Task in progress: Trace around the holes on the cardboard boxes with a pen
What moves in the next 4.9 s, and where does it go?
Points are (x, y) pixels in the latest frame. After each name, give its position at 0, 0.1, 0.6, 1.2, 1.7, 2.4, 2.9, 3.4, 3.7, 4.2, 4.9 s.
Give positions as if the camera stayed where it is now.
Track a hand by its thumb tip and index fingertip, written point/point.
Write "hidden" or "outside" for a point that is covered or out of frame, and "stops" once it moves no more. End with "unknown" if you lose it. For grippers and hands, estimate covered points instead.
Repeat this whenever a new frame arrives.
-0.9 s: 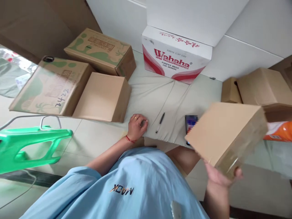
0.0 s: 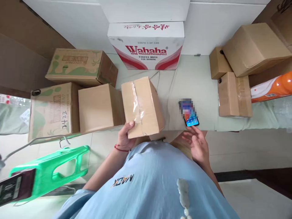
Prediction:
taped brown cardboard box with corner hole: (142, 108) (137, 110) (133, 116) (142, 120) (152, 116) (165, 110) (166, 112) (162, 115) (153, 127) (153, 121) (151, 107)
pen with black grip: (158, 113) (158, 113) (158, 113) (170, 115) (186, 125) (189, 124) (193, 124) (193, 127) (186, 132) (186, 132) (183, 118)
left hand: (134, 121)/(138, 114) (128, 123)/(130, 116) (122, 132)/(127, 124) (131, 132)/(137, 126) (144, 130)/(143, 114) (154, 122)/(149, 111) (158, 131)/(143, 108) (148, 135)/(149, 112) (140, 128)/(151, 122) (132, 120)/(147, 120) (137, 123)/(152, 133)
right hand: (194, 135)/(192, 127) (202, 142)/(200, 138) (187, 131)/(185, 131) (168, 119)/(169, 115) (187, 126)/(185, 127) (190, 122)/(187, 126) (194, 121)/(191, 126) (194, 126)/(191, 130) (187, 134)/(183, 139) (188, 137)/(183, 140) (184, 125)/(178, 124)

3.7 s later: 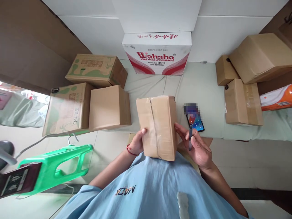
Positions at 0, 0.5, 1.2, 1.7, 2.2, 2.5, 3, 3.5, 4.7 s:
taped brown cardboard box with corner hole: (157, 127) (157, 121) (157, 106) (171, 119) (171, 118) (175, 117) (159, 112) (161, 111) (162, 107)
pen with black grip: (190, 135) (191, 135) (187, 121) (205, 125) (201, 124) (203, 127) (181, 131) (195, 133) (148, 125)
left hand: (144, 129)/(155, 124) (137, 121)/(151, 122) (142, 123)/(155, 134) (160, 135)/(165, 137) (157, 152)/(162, 137) (156, 152)/(161, 130) (146, 120)/(145, 116) (161, 136)/(152, 115) (161, 138)/(149, 115)
right hand: (191, 137)/(187, 142) (192, 140)/(187, 143) (188, 127)/(182, 126) (206, 124)/(200, 129) (203, 124)/(199, 129) (207, 127)/(201, 132) (184, 132)/(180, 127) (198, 137)/(199, 130) (154, 128)/(153, 131)

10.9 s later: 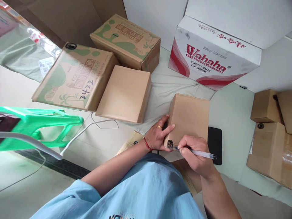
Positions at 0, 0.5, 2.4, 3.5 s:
pen with black grip: (195, 152) (201, 153) hidden hidden
black smartphone: (215, 145) (215, 145) (207, 163) (231, 154)
right hand: (183, 147)/(184, 156) (186, 148)/(185, 155) (191, 173)/(213, 159) (216, 156)/(238, 154)

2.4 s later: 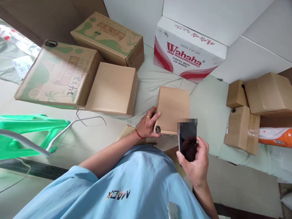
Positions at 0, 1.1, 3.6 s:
black smartphone: (188, 140) (208, 133) (207, 134)
right hand: (176, 151)/(193, 137) (197, 137)/(215, 134) (181, 146)/(178, 138)

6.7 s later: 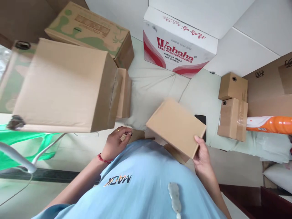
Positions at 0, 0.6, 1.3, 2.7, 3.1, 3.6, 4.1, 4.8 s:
oblong brown cardboard box: (176, 129) (157, 115) (157, 115) (163, 121) (163, 121) (162, 126) (170, 124) (163, 125)
left hand: (130, 133)/(132, 132) (114, 144)/(117, 143) (134, 135)/(131, 123) (138, 126)/(137, 120) (136, 127)/(138, 120) (131, 140)/(133, 124) (146, 136)/(143, 122) (137, 127)/(138, 125)
right hand: (196, 136)/(190, 129) (197, 180)/(196, 185) (191, 155)/(189, 156) (183, 132)/(177, 129) (181, 132)/(177, 130) (184, 147)/(184, 131) unknown

